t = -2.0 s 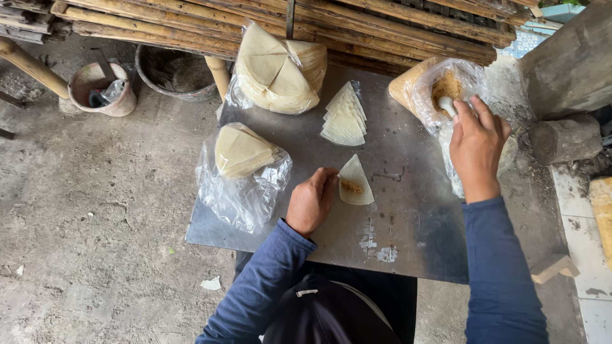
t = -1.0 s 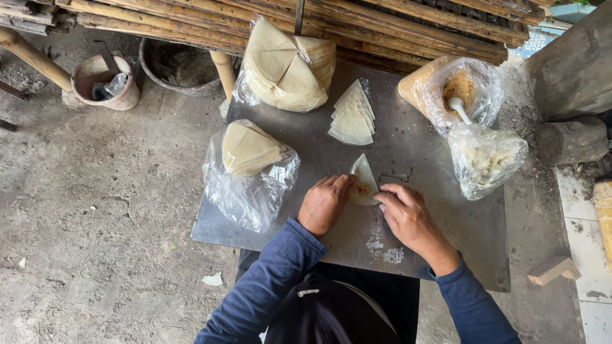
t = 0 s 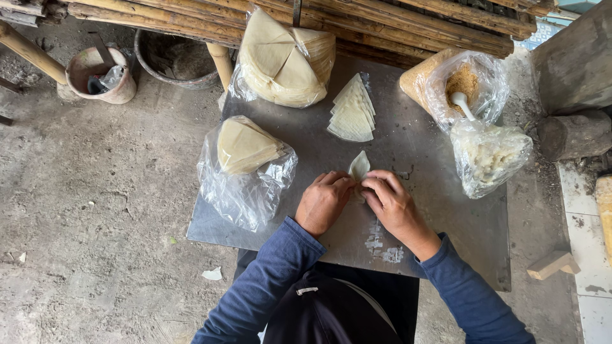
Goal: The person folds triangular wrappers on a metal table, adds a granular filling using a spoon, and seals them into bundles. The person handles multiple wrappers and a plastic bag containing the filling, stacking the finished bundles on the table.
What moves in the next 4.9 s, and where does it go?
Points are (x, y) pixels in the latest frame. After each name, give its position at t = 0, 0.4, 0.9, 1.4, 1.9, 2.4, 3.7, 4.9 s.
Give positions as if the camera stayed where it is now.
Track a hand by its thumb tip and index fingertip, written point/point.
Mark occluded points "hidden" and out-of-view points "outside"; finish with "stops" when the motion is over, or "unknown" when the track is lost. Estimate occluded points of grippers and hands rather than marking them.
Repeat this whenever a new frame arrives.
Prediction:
left hand: (350, 191)/(351, 182) (345, 193)/(351, 183) (344, 195)/(348, 185) (351, 182)/(353, 175) (352, 175)/(348, 169) (352, 180)/(349, 173) (353, 171)/(349, 165) (346, 165)/(353, 154)
right hand: (364, 193)/(365, 184) (366, 195)/(360, 187) (359, 205)/(360, 190) (367, 183)/(363, 176) (365, 181)/(362, 175) (364, 183)/(361, 179) (358, 182)/(362, 175) (365, 169)/(365, 162)

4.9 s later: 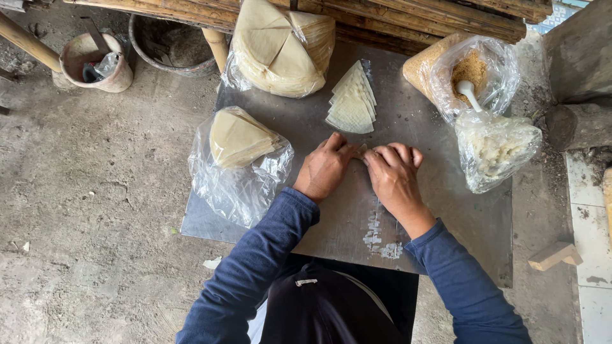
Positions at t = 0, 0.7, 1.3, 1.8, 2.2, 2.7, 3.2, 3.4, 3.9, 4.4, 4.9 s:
triangular pastry wrapper: (360, 153) (362, 142) (363, 150) (380, 211) (344, 248) hidden hidden hidden hidden hidden hidden
triangular pastry wrapper: hidden hidden hidden hidden hidden hidden (348, 98) (346, 100) (403, 88) (361, 161) (361, 161)
left hand: (346, 156)/(353, 145) (346, 152)/(352, 134) (364, 154)/(369, 142) (366, 188)/(372, 177) (353, 146)/(348, 140) (332, 129)/(325, 114) (336, 120)/(330, 118) (337, 120)/(332, 118) (337, 125)/(332, 112) (345, 161)/(337, 156) (343, 163)/(336, 151)
right hand: (366, 161)/(365, 153) (361, 157)/(370, 122) (368, 156)/(370, 148) (389, 221)/(391, 211) (353, 253)/(354, 251) (354, 288)/(343, 268) (343, 134)/(346, 116) (355, 117)/(355, 112) (410, 92)/(409, 88) (395, 153)/(397, 141) (455, 113)/(465, 99)

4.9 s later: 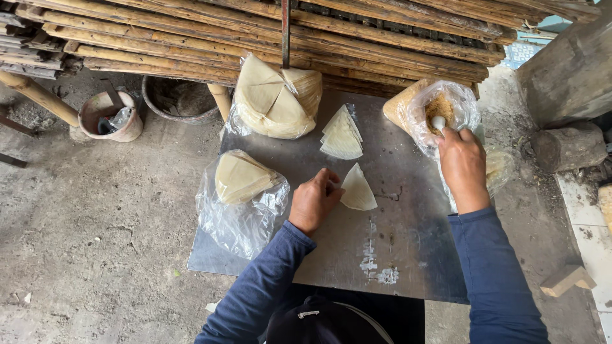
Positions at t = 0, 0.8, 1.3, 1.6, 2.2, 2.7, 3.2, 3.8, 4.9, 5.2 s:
white plastic spoon: (440, 125) (447, 124) (449, 125) (449, 124) (454, 124) (459, 126) (370, 190) (361, 195) (446, 125) (441, 127)
right hand: (438, 143)/(446, 130) (466, 129)/(459, 126) (466, 135)/(462, 129) (467, 132)/(461, 129) (472, 132)/(467, 129) (480, 135)/(475, 131) (393, 195)/(388, 191) (389, 212)/(382, 199) (456, 136)/(459, 127) (384, 206)/(382, 191)

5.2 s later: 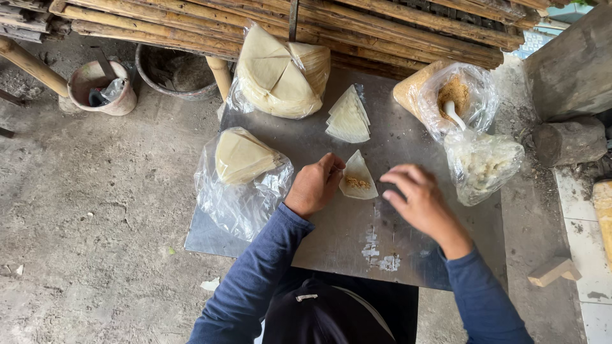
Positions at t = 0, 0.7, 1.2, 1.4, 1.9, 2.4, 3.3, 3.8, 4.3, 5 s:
left hand: (340, 173)/(340, 165) (344, 184)/(344, 179) (349, 182)/(346, 178) (349, 184)/(349, 180) (346, 202)/(352, 182) (346, 200)/(350, 182) (347, 178)/(346, 171) (347, 184)/(346, 179) (350, 183)/(346, 177) (348, 175)/(347, 172)
right hand: (387, 193)/(385, 178) (375, 186)/(373, 180) (361, 189)/(363, 180) (359, 191)/(361, 183) (360, 202)/(358, 186) (358, 191)/(358, 183) (359, 185)/(361, 177) (354, 187)/(357, 183) (354, 186)/(356, 181) (356, 183)/(356, 176)

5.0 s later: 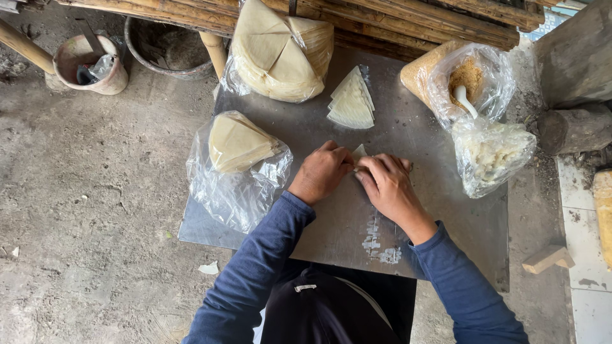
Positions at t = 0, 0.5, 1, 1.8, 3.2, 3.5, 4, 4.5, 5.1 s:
triangular pastry wrapper: (359, 157) (357, 157) (357, 156) (353, 144) (345, 267) hidden hidden hidden hidden
triangular pastry wrapper: hidden hidden hidden hidden hidden hidden hidden (345, 101) (395, 83)
left hand: (349, 165)/(349, 162) (351, 159)/(348, 156) (349, 157)/(347, 154) (338, 148)/(344, 135) (343, 141)/(343, 133) (334, 137)/(333, 129) (331, 121)/(327, 118) (332, 120)/(329, 115) (335, 123)/(334, 115)
right hand: (358, 174)/(358, 166) (358, 171)/(358, 163) (361, 165)/(360, 158) (354, 160)/(363, 135) (355, 272)/(352, 274) (351, 251)/(348, 251) (374, 220)/(364, 211) (349, 118)/(349, 112) (397, 86)/(397, 84)

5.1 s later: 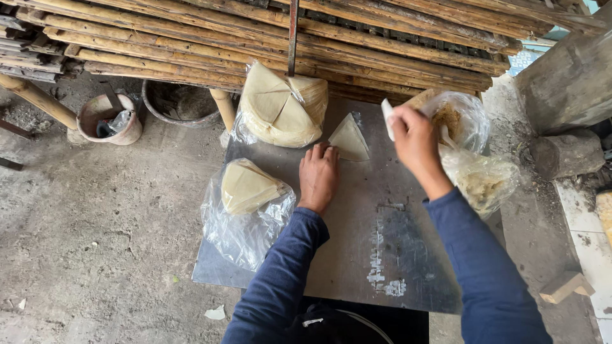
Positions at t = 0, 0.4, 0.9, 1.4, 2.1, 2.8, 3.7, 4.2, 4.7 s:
white plastic spoon: (446, 136) (446, 136) (443, 131) (449, 128) (451, 125) (456, 130) (379, 196) (372, 196) (373, 199)
triangular pastry wrapper: (388, 118) (357, 187) (358, 192) stops
left hand: (337, 156)/(335, 149) (347, 186)/(340, 182) (345, 195)/(339, 183) (346, 197)/(340, 185) (345, 198)/(342, 187) (343, 197)/(341, 187) stops
right hand: (390, 121)/(390, 119) (359, 209)/(360, 194) (444, 147)/(447, 133) (454, 135)/(457, 127) (462, 134)/(462, 128) (475, 135)/(471, 132) (401, 200)/(396, 195) (396, 205)/(392, 198) (396, 210)/(393, 203)

